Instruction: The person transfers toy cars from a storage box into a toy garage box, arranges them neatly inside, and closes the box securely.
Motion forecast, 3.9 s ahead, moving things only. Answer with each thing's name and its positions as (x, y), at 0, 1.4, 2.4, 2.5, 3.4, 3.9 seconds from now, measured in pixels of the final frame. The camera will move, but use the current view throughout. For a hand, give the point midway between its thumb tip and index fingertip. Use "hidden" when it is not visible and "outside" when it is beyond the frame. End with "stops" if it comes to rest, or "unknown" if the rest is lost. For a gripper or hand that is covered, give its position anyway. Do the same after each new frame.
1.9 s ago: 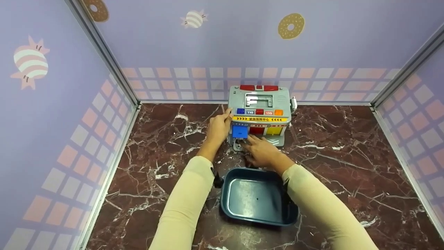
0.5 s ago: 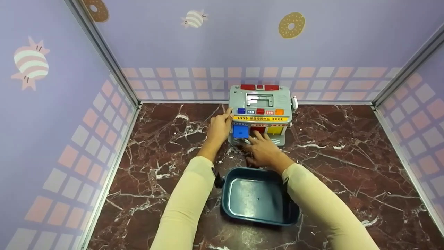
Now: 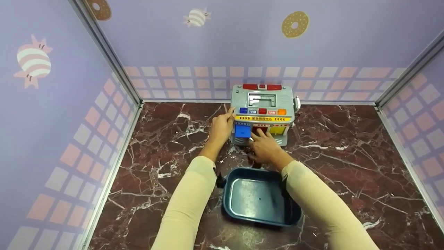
right hand: (245, 146) (250, 140) (239, 122) stops

